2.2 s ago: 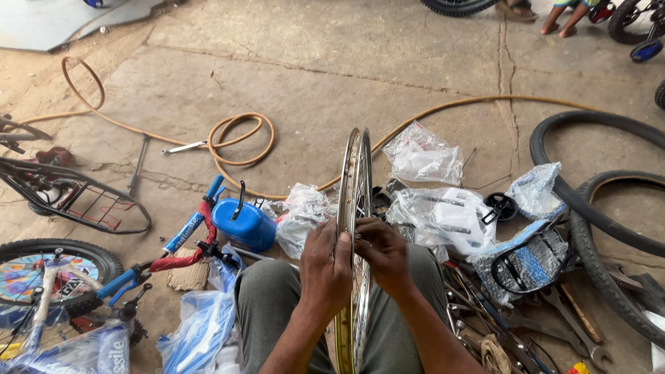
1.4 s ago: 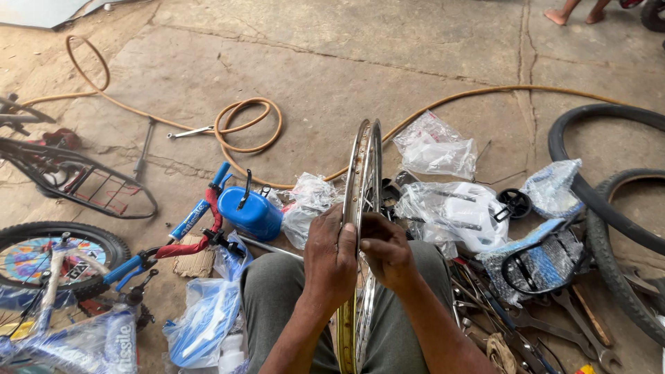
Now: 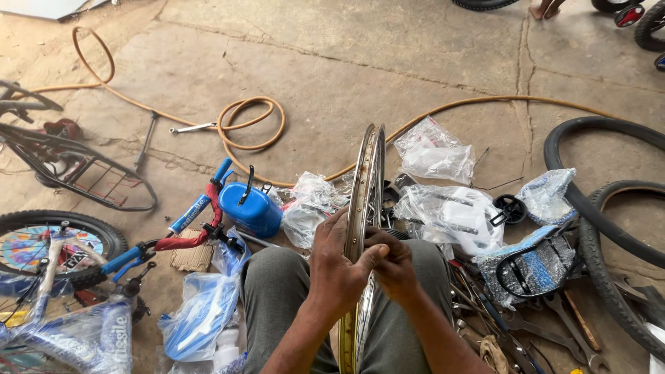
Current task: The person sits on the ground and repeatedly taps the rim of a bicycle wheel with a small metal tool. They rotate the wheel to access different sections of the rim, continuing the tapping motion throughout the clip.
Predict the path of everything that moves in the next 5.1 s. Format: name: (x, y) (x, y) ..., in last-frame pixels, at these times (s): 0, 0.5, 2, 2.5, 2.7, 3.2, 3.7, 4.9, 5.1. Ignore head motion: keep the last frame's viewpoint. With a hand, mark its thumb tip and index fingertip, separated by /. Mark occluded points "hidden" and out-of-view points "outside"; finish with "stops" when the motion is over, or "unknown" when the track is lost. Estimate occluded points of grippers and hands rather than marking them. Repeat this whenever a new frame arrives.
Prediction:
chrome spoked bicycle wheel: (359, 245) (364, 245) (367, 249) (368, 242) (368, 238) (369, 236) (367, 249) (369, 230) (365, 232)
small metal spoke wrench: hidden hidden hidden (376, 263) (377, 265) (382, 269) hidden (381, 253) (375, 250)
left hand: (382, 250)/(356, 213) (392, 261)/(358, 213) (396, 280)/(359, 230) (392, 279)/(359, 232) (394, 277)/(363, 229) (404, 284)/(365, 231) (363, 255)/(360, 232) (371, 276)/(354, 235) (381, 271)/(352, 221)
right hand: (375, 252)/(369, 240) (372, 254)/(351, 234) (360, 278)/(359, 242) (364, 262)/(366, 255) (378, 261)/(371, 244) (371, 252)/(373, 252) (372, 260)/(360, 241) (368, 255)/(371, 246) (377, 262)/(375, 241)

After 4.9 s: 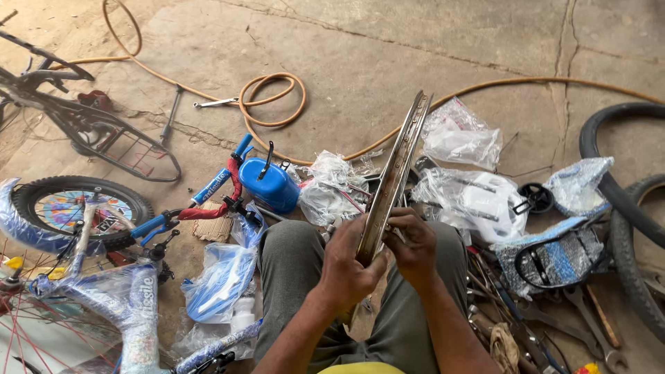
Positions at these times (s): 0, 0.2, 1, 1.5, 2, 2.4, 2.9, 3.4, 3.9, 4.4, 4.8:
left hand: (385, 254)/(370, 212) (395, 249)/(368, 198) (397, 261)/(361, 199) (396, 243)/(366, 192) (396, 245)/(367, 198) (401, 252)/(376, 207) (408, 260)/(365, 196) (396, 234)/(357, 181) (403, 232)/(365, 181) (416, 248)/(375, 187) (411, 243)/(373, 185)
right hand: (382, 234)/(387, 225) (392, 241)/(390, 220) (370, 227)/(376, 218) (388, 239)/(377, 224) (360, 245)/(364, 220) (371, 236)/(375, 227) (383, 214)/(385, 203) (382, 214)/(374, 194) (376, 230)/(374, 191) (373, 217)/(378, 212) (383, 219)/(377, 195)

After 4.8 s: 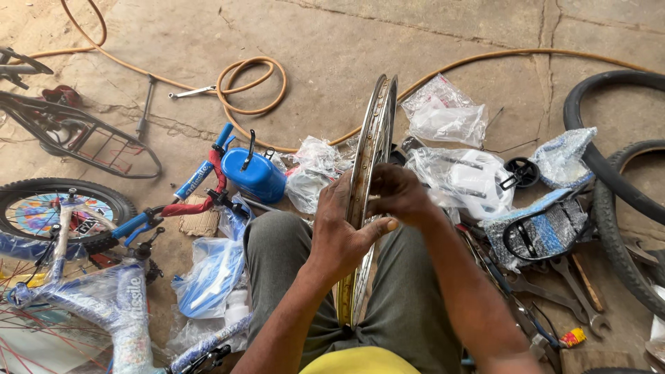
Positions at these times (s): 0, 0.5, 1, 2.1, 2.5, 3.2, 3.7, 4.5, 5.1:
left hand: (397, 227)/(356, 170) (390, 227)/(350, 171) (393, 230)/(352, 173) (391, 227)/(362, 178) (376, 247)/(351, 198) (393, 224)/(355, 173) (398, 226)/(360, 174) stops
right hand: (369, 204)/(362, 180) (360, 211)/(345, 196) (367, 213)/(355, 190) (385, 184)/(386, 174) (380, 193)/(378, 183) (374, 197)/(361, 181) (364, 194)/(374, 191) (362, 211)/(360, 205) (358, 202)/(374, 199)

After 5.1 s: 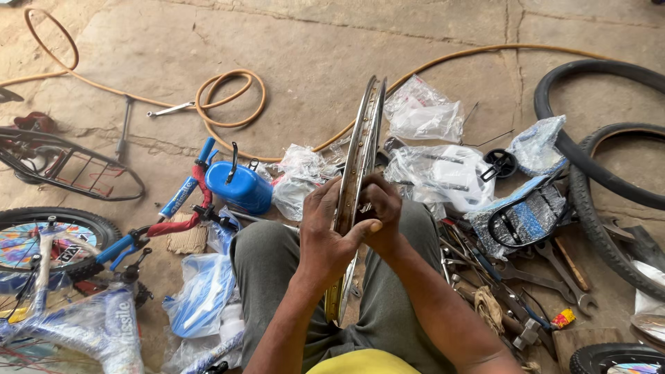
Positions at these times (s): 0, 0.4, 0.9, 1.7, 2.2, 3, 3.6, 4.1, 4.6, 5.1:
small metal spoke wrench: (365, 208) (360, 205) (359, 203) (357, 201) (353, 197) (360, 203) (367, 208) hidden hidden hidden
left hand: (380, 228)/(343, 180) (376, 224)/(341, 179) (375, 225)/(341, 180) (374, 225)/(342, 182) (365, 220)/(332, 180) (379, 235)/(337, 184) (379, 234)/(339, 184) (373, 212)/(346, 170) (374, 226)/(335, 177) (387, 225)/(345, 172)
right hand: (342, 204)/(357, 201) (354, 208)/(352, 196) (354, 202)/(351, 190) (359, 204)/(356, 191) (358, 200)/(350, 190) (360, 226)/(347, 192) (348, 209)/(357, 205) (363, 192)/(364, 181) (364, 181)/(348, 173) (368, 205)/(343, 185)

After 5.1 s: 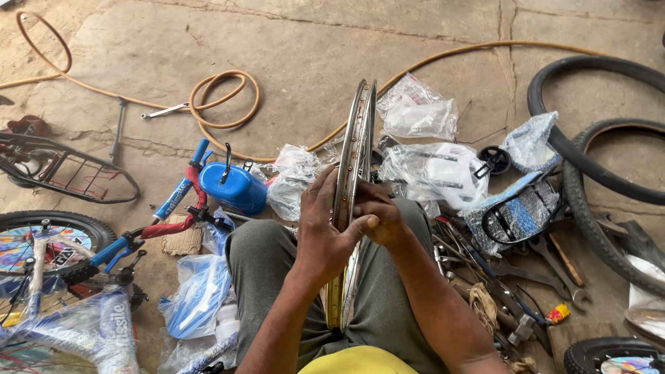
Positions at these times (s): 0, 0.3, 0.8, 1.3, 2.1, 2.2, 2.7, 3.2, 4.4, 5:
chrome spoked bicycle wheel: (348, 203) (347, 201) (349, 204) (347, 202) (346, 200) (348, 200) (346, 195) (346, 189) (354, 199) (353, 199)
left hand: (377, 223)/(334, 171) (366, 215)/(325, 167) (367, 215)/(330, 169) (368, 216)/(332, 168) (370, 218)/(331, 169) (372, 219)/(331, 170) (375, 222)/(335, 170) (371, 224)/(333, 168) (363, 225)/(332, 176) (351, 222)/(323, 179)
right hand: (358, 204)/(334, 184) (349, 204)/(337, 181) (354, 204)/(345, 184) (361, 212)/(349, 196) (356, 187)/(336, 176) (360, 206)/(332, 184) (375, 220)/(342, 182) (359, 224)/(339, 184) (344, 220)/(341, 194) (310, 204)/(320, 193)

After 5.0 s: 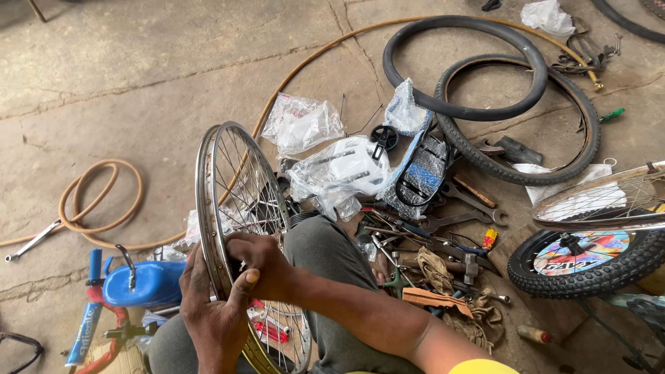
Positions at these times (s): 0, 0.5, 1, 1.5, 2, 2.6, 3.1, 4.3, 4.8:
chrome spoked bicycle wheel: (253, 249) (249, 251) (245, 250) (234, 250) (238, 253) (240, 258) (239, 257) (232, 260) (227, 248)
small metal spoke wrench: (242, 266) (232, 257) (244, 258) (257, 259) hidden hidden hidden hidden (263, 252)
left hand: (259, 274)/(213, 245) (253, 272)/(204, 246) (259, 273)/(223, 249) (273, 270)/(211, 239) (262, 251)/(225, 237) (250, 255)/(224, 242) (255, 255)/(226, 244) (264, 266)/(222, 244) (266, 291)/(213, 266)
right hand: (217, 273)/(222, 258) (225, 269)/(221, 247) (247, 260)/(219, 252) (243, 276)/(244, 252) (250, 261)/(240, 244) (254, 256)/(242, 244) (246, 276)/(230, 252) (253, 239)/(255, 236) (251, 258)/(252, 251)

